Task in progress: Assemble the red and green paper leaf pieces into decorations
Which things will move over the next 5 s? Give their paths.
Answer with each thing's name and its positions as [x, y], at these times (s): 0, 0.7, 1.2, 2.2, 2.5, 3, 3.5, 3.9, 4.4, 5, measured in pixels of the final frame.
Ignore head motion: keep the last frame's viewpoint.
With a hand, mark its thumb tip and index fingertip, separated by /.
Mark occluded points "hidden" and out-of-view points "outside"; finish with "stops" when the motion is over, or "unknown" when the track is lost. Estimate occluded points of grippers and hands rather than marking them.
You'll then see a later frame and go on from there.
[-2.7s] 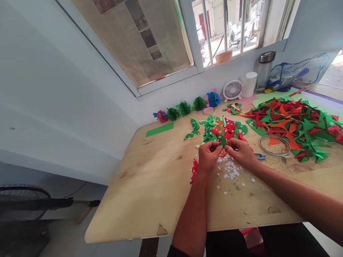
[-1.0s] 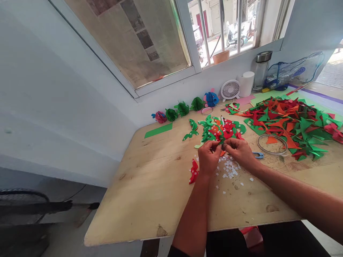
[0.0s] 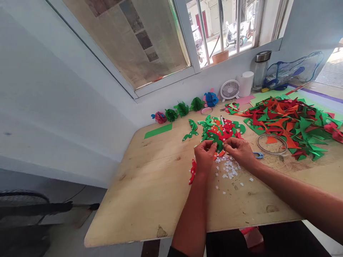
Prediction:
green paper leaf piece: [219, 143] [220, 145] [223, 150] [225, 159] stops
right hand: [223, 146]/[225, 150] [225, 140]/[223, 143] [223, 146]/[222, 147] [220, 147]/[221, 151] [220, 146]/[223, 151] [221, 147]/[221, 149] stops

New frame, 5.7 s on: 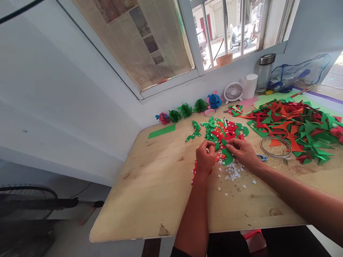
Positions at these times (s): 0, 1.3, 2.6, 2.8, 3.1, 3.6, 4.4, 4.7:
green paper leaf piece: [227, 156] [226, 156] [226, 151] [224, 148] [225, 147] [226, 147] [221, 143] [222, 141]
left hand: [212, 147]/[216, 148] [226, 154]/[227, 151] [224, 150]/[223, 148] [221, 147]/[220, 146] [219, 144]/[220, 143] [214, 140]/[216, 144] [219, 144]/[217, 143] [218, 144]/[218, 142]
right hand: [225, 146]/[226, 148] [227, 145]/[226, 144] [231, 139]/[226, 140] [225, 144]/[224, 143] [225, 147]/[226, 146] [226, 144]/[228, 143] [224, 147]/[224, 146] [225, 146]/[226, 146]

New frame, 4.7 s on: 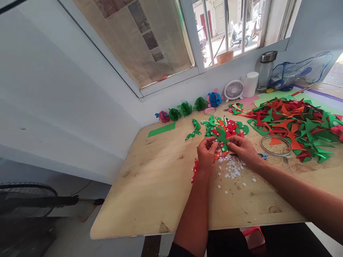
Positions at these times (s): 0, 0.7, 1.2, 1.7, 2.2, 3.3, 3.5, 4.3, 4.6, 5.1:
left hand: [219, 143]/[218, 140] [224, 147]/[221, 144] [224, 146]/[225, 146] [222, 146]/[225, 145] [221, 146]/[225, 146] [218, 143]/[217, 138] [220, 142]/[221, 144] [221, 144]/[223, 146] stops
right hand: [225, 144]/[226, 144] [226, 142]/[228, 144] [225, 142]/[234, 147] [225, 144]/[234, 150] [225, 143]/[234, 149] [225, 143]/[230, 147] [224, 144]/[229, 148] [223, 147]/[225, 150] [224, 147]/[227, 151] [224, 148]/[230, 151]

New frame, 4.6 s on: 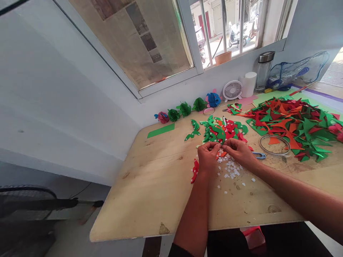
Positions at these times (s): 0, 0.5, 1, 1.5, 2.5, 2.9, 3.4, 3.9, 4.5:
right hand: [223, 147]/[226, 151] [224, 148]/[229, 151] [224, 148]/[229, 152] [225, 149]/[229, 152] [223, 148]/[223, 150] [223, 147]/[227, 153] [225, 147]/[227, 152] [225, 147]/[226, 153] [223, 145]/[222, 145]

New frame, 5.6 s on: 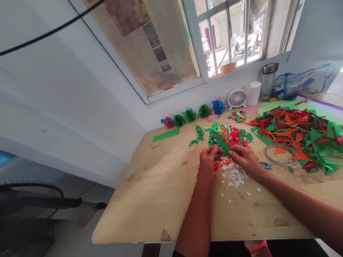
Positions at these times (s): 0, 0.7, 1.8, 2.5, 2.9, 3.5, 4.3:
green paper leaf piece: [222, 145] [222, 147] [235, 138] [233, 139] [228, 143] [225, 146] [225, 149]
left hand: [219, 147]/[221, 149] [221, 149]/[220, 151] [217, 155]/[216, 152] [215, 150]/[213, 146] [222, 153]/[218, 149] [224, 151]/[221, 146] [222, 151]/[219, 152]
right hand: [228, 152]/[232, 157] [226, 154]/[232, 160] [237, 143]/[237, 142] [236, 143]/[235, 144] [233, 146]/[232, 146] [230, 150]/[229, 151] [229, 152]/[229, 153]

